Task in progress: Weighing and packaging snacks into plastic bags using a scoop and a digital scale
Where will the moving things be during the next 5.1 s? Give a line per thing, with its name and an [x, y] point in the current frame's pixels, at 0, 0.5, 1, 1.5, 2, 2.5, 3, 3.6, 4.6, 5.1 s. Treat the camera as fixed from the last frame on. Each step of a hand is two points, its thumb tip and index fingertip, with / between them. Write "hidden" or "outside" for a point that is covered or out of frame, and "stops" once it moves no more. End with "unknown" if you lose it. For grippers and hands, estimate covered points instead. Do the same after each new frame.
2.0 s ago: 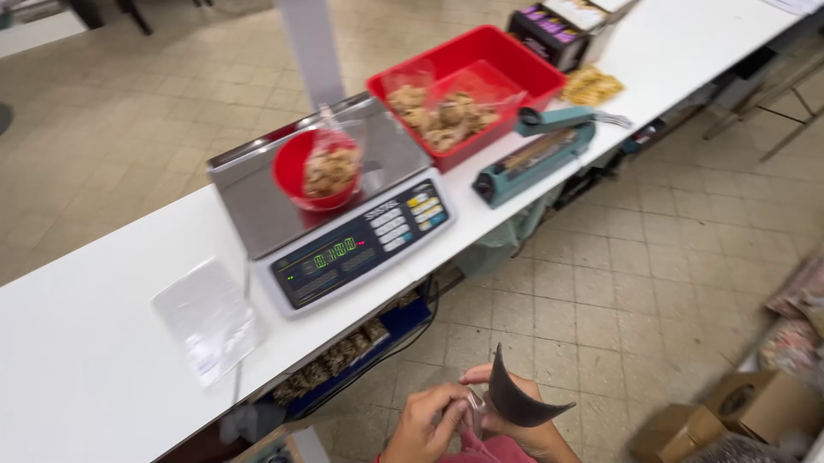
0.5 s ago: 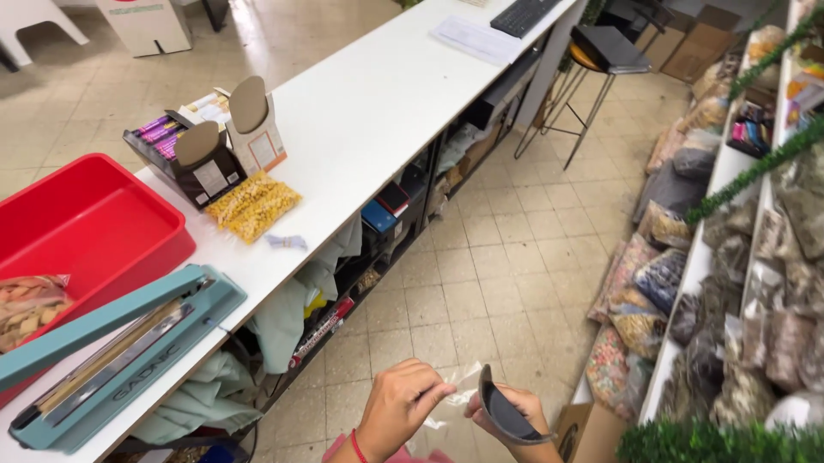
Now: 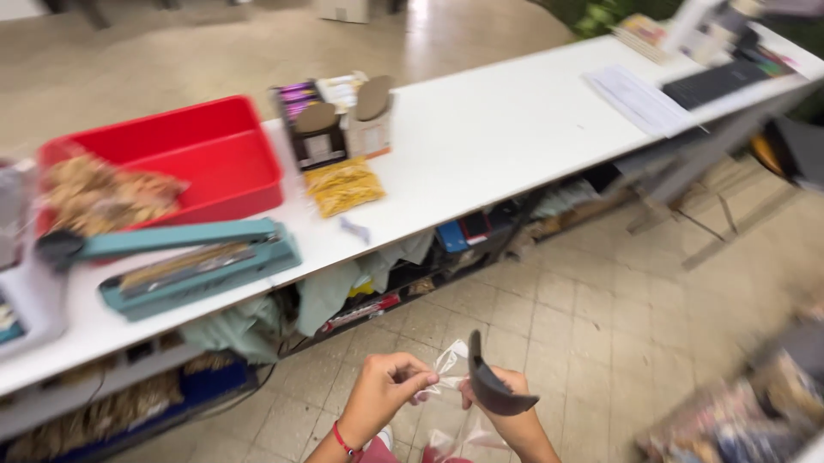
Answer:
black plastic scoop: [493, 386] [500, 289] [390, 326] [184, 376] outside outside outside outside [75, 112] [46, 288]
clear bag of snacks: outside outside outside outside outside outside outside outside [122, 156] [122, 156]
clear plastic snack bag: [449, 369] [430, 319] [306, 377] outside outside outside outside outside [14, 352] outside
left hand: [439, 377]/[433, 383] [432, 431]/[440, 427] [298, 443]/[304, 445] outside outside outside outside outside [13, 349]/[21, 340] outside
right hand: [462, 388]/[467, 397] [449, 314]/[445, 321] [336, 352]/[332, 362] [143, 413]/[160, 406] outside outside outside outside [95, 136]/[89, 130] [12, 282]/[14, 309]

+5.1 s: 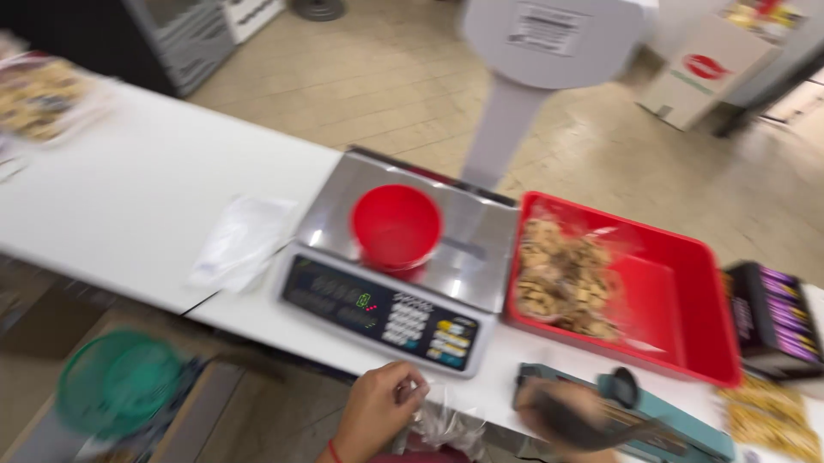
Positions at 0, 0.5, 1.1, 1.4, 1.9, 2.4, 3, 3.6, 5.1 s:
black plastic scoop: [579, 427] [281, 437] outside outside outside outside outside outside [1, 453]
clear plastic snack bag: [444, 422] outside outside outside outside outside outside outside outside
left hand: [424, 390]/[420, 392] outside/[223, 457] outside outside outside outside outside outside outside
right hand: [540, 384]/[524, 406] outside/[251, 461] outside [96, 454]/outside [59, 460]/[67, 456] outside/[14, 456] [11, 462]/[34, 450] outside [10, 411]/[32, 407]

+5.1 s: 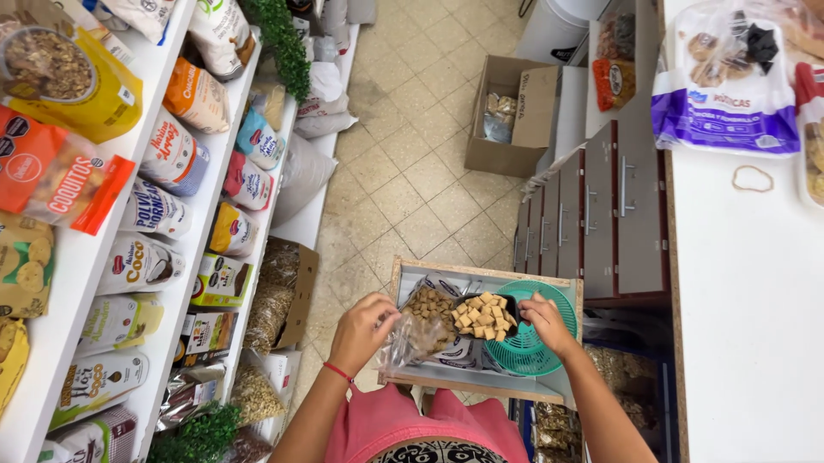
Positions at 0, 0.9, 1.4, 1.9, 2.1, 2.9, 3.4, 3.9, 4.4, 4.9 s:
black plastic scoop: [488, 316] [500, 350] [490, 348] [475, 332] [476, 335] outside outside outside outside [469, 339]
clear plastic snack bag: [407, 338] [451, 329] [454, 329] [456, 324] [451, 323] outside outside outside outside outside
left hand: [398, 318]/[397, 316] [436, 324]/[468, 300] [451, 341]/[474, 309] [454, 347]/[463, 308] [449, 346]/[459, 306] outside unknown
right hand: [521, 310]/[526, 322] [541, 366]/[540, 377] [524, 366]/[526, 378] [501, 339]/[505, 347] [501, 342]/[511, 349] outside outside outside outside [497, 370]/[494, 365]

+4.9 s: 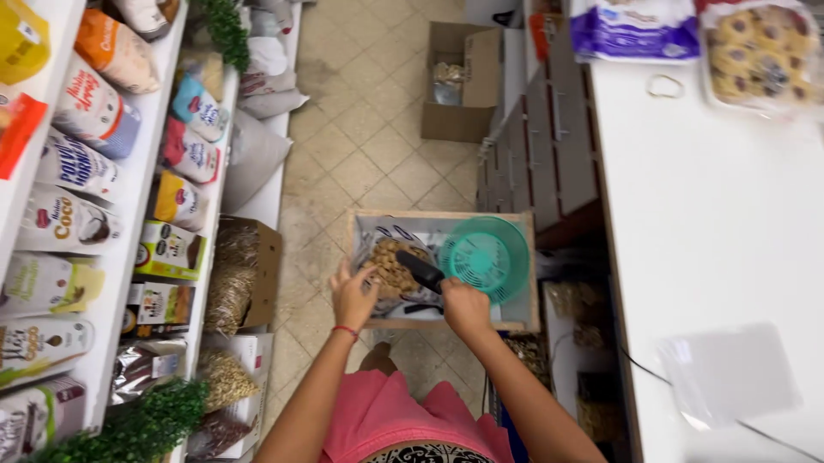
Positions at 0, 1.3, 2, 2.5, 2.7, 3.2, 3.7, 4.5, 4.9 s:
black plastic scoop: [420, 270] [421, 272] [409, 274] [405, 269] [412, 273] [434, 267] [593, 394] outside outside
large printed bulk snack bag: [390, 268] [391, 262] [382, 253] [391, 240] [394, 245] [388, 255] [388, 255] hidden hidden
left hand: [378, 280]/[377, 267] [400, 307]/[421, 264] [383, 286]/[389, 238] [366, 284]/[370, 234] [367, 282]/[371, 233] [364, 277]/[374, 234] [510, 283]/[533, 264] outside outside
right hand: [449, 294]/[446, 291] [435, 284]/[437, 294] [420, 280]/[422, 283] [430, 280]/[433, 277] [438, 284]/[441, 283] [462, 285]/[459, 288] [631, 455]/[613, 458] outside outside

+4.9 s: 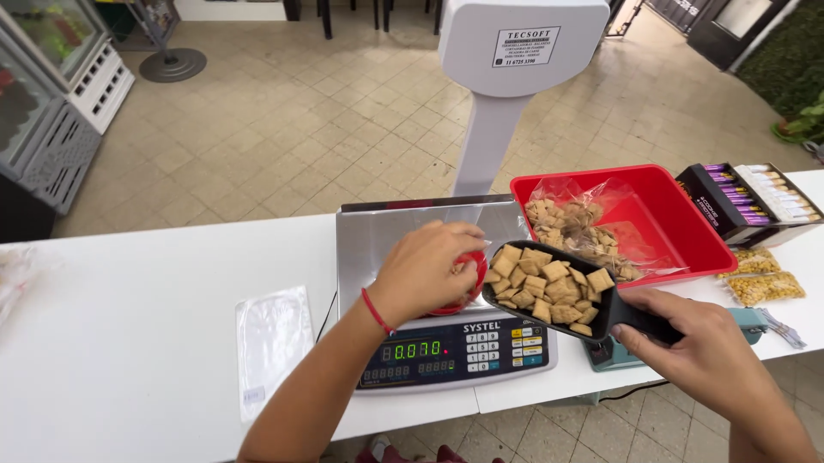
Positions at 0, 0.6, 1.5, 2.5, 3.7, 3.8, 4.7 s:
black plastic scoop: [554, 291] [535, 284] [588, 306] [622, 327] [680, 382] [689, 379] [582, 392]
clear plastic snack bag: [466, 268] [482, 261] [447, 270] [475, 275] [688, 203] [683, 227] [649, 256]
left hand: [468, 265]/[484, 250] [459, 273]/[490, 246] [374, 322]/[377, 301] [500, 324]/[483, 225] [748, 186]/[729, 186] [730, 214]/[720, 213] [598, 279]/[592, 254]
right hand: [620, 336]/[620, 304] [598, 321]/[605, 287] [650, 352]/[648, 322] [675, 384]/[685, 357] [763, 417]/[736, 400] [761, 414]/[747, 395] [647, 392]/[630, 377]

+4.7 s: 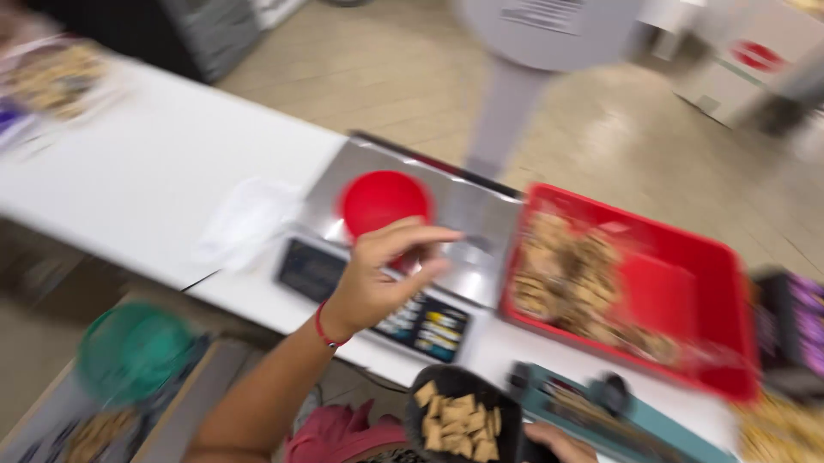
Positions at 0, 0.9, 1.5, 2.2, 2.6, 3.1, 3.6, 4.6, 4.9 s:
black plastic scoop: [463, 417] [279, 317] [269, 296] [209, 259] [200, 262] [346, 318] [422, 402] [350, 442] [293, 425]
empty clear plastic bag: hidden [221, 211] [181, 208] [149, 298] [162, 324] [275, 358] [332, 419] outside outside
left hand: [449, 265]/[460, 238] [212, 253]/[213, 254] [157, 243]/[153, 246] [149, 292]/[147, 292] [152, 358]/[196, 304] [256, 349]/[267, 330] [304, 392]/[296, 413] outside/[315, 458] [254, 462]/outside
right hand: [527, 458]/[521, 433] [285, 357]/[301, 342] [267, 337]/[285, 325] [198, 310]/[217, 304] [178, 321]/[201, 316] [303, 386]/[323, 390] outside outside outside

